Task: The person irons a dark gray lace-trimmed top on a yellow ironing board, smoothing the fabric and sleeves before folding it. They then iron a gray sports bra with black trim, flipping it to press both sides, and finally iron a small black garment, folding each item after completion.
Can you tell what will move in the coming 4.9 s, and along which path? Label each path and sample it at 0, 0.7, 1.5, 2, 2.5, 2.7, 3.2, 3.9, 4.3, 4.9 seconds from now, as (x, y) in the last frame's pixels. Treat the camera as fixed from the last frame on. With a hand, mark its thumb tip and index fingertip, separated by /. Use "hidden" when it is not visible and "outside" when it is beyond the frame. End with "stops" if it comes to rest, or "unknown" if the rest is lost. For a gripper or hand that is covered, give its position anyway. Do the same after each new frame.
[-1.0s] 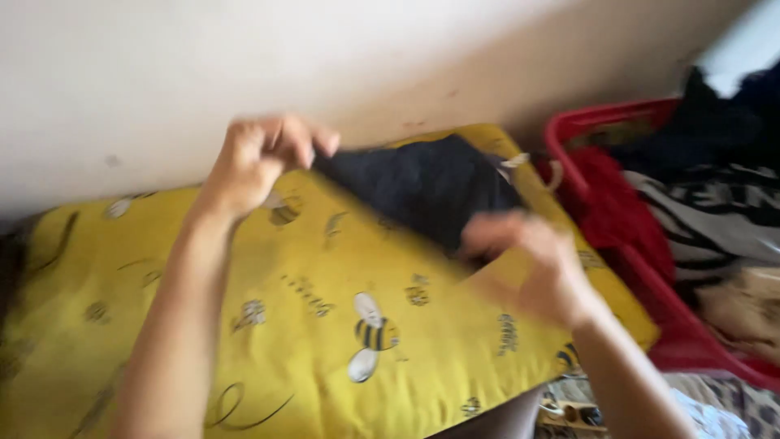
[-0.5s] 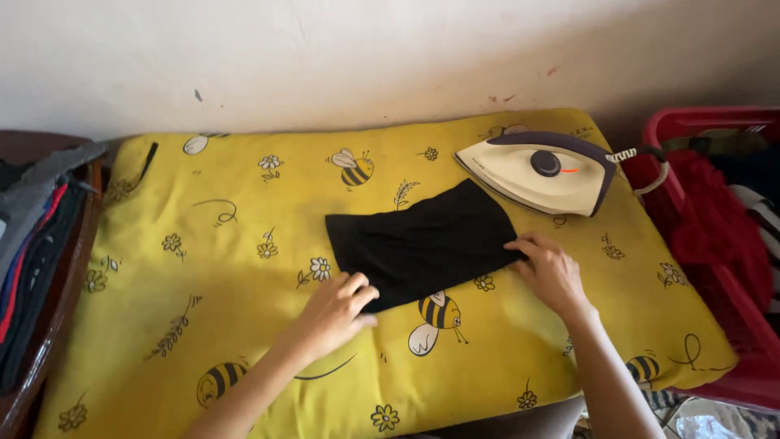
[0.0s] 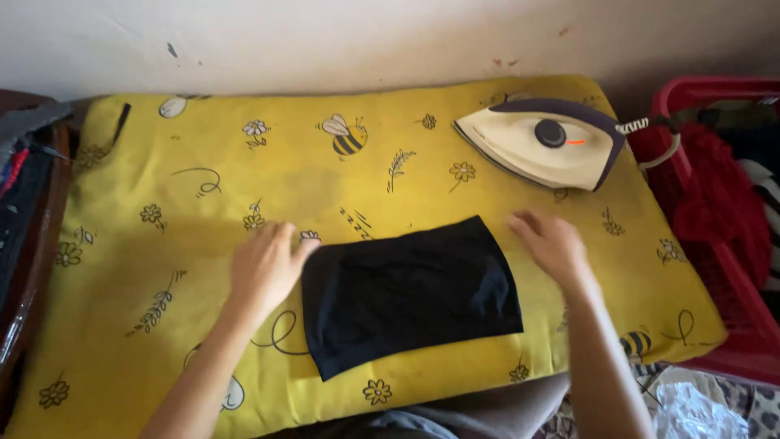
small black garment: (412, 296) (412, 296) (412, 296) (412, 296) (412, 296) (412, 296) (412, 296) (424, 192) (439, 208) (422, 239)
cream and purple clothes iron: (545, 144) (534, 138) (483, 264) (433, 241) (372, 266) (350, 258) (512, 274) (601, 175) stops
left hand: (322, 256)/(302, 246) (315, 245)/(282, 204) (308, 269)/(278, 219) (322, 297)/(264, 234) (290, 299)/(223, 255) (277, 300)/(244, 291) (331, 320)/(332, 323) (330, 133)/(328, 124) (355, 125)/(370, 117) (359, 165)/(355, 136)
right hand: (506, 226)/(512, 223) (506, 126)/(529, 105) (447, 272)/(473, 246) (397, 245)/(430, 219) (345, 276)/(358, 243) (315, 271)/(336, 240) (482, 268)/(518, 253) (512, 181)/(534, 174) (439, 310)/(431, 310) (441, 175)/(448, 156)

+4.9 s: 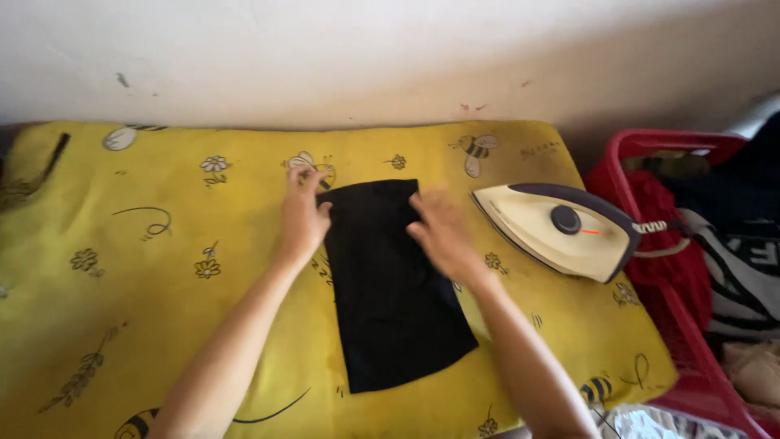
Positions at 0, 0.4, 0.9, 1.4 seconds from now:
cream and purple clothes iron: (561, 229) (554, 236) (403, 217) (423, 244)
left hand: (330, 206)/(326, 178) (327, 197)/(320, 175) (320, 199)/(312, 174) (317, 197)/(311, 174)
right hand: (413, 221)/(420, 200) (539, 213)/(535, 180) (402, 179)/(395, 154) (424, 201)/(418, 181)

